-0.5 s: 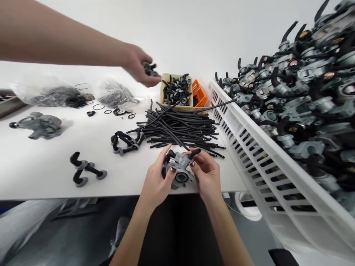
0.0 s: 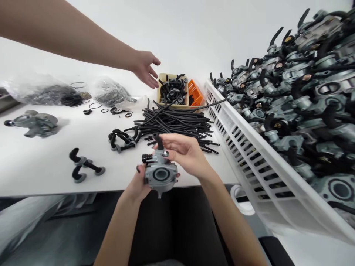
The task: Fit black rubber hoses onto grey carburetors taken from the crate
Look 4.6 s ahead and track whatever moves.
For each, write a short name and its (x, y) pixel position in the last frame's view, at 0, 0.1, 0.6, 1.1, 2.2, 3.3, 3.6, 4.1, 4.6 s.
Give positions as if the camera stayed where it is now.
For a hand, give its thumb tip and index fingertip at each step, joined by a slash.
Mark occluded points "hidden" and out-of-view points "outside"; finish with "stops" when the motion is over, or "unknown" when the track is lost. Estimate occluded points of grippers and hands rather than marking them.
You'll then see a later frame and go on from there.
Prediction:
grey carburetor: (161, 173) (159, 166) (162, 162) (159, 158) (153, 157) stops
black rubber hose: (205, 106) (205, 106) (205, 106) (205, 106) (205, 108) (203, 144) (204, 114) hidden hidden
left hand: (142, 163)/(162, 158) (144, 154)/(164, 151) (153, 150)/(164, 146) (150, 148)/(161, 146) (143, 146)/(156, 142) stops
right hand: (162, 152)/(156, 138) (163, 133)/(154, 124) (156, 109)/(153, 112) (201, 136)/(200, 131) (197, 109)/(192, 109) (202, 143)/(200, 139) (204, 123)/(201, 116) (175, 116)/(172, 115) (258, 114)/(258, 97)

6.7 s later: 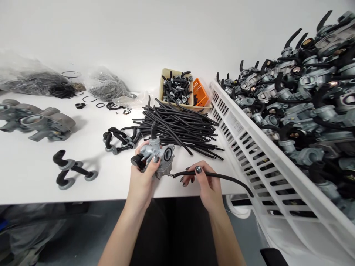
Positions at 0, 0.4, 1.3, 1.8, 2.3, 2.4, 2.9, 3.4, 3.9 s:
grey carburetor: (158, 157) (156, 157) (153, 156) (159, 158) (157, 158) (155, 158) (154, 158) (166, 167) (170, 173)
black rubber hose: (217, 175) (213, 173) (206, 180) (204, 202) (201, 199) (200, 196) (200, 186) (183, 170) (183, 172)
left hand: (158, 153)/(152, 143) (154, 153)/(149, 141) (151, 153)/(149, 144) (163, 157)/(153, 143) (160, 155)/(151, 143) (158, 154)/(149, 143) (153, 152)/(148, 142) (162, 163)/(163, 148) (156, 165)/(169, 152)
right hand: (197, 165)/(189, 173) (194, 165)/(188, 170) (187, 176)/(185, 177) (176, 181)/(176, 184) (172, 181)/(173, 186) (172, 179)/(171, 185) (173, 180)/(170, 180) (181, 170)/(185, 169) (180, 178)/(182, 156)

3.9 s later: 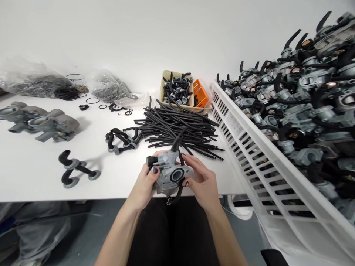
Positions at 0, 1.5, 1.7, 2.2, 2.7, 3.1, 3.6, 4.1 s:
grey carburetor: (170, 173) (161, 159) (157, 158) (160, 159) (160, 159) (166, 160) (168, 172) (163, 179)
black rubber hose: (183, 171) (170, 178) (170, 175) (175, 175) (174, 171) (178, 170) (179, 180) (175, 183)
left hand: (156, 164)/(169, 153) (162, 156)/(155, 145) (160, 155)/(148, 145) (163, 156)/(151, 146) (163, 155)/(152, 146) (168, 158)/(157, 147) (159, 157)/(165, 150) (154, 156)/(164, 154)
right hand: (179, 177)/(182, 156) (186, 176)/(187, 177) (176, 181)/(173, 178) (185, 176)/(177, 179) (176, 177)/(180, 156) (173, 173)/(178, 151) (190, 163)/(187, 147) (166, 144)/(164, 147)

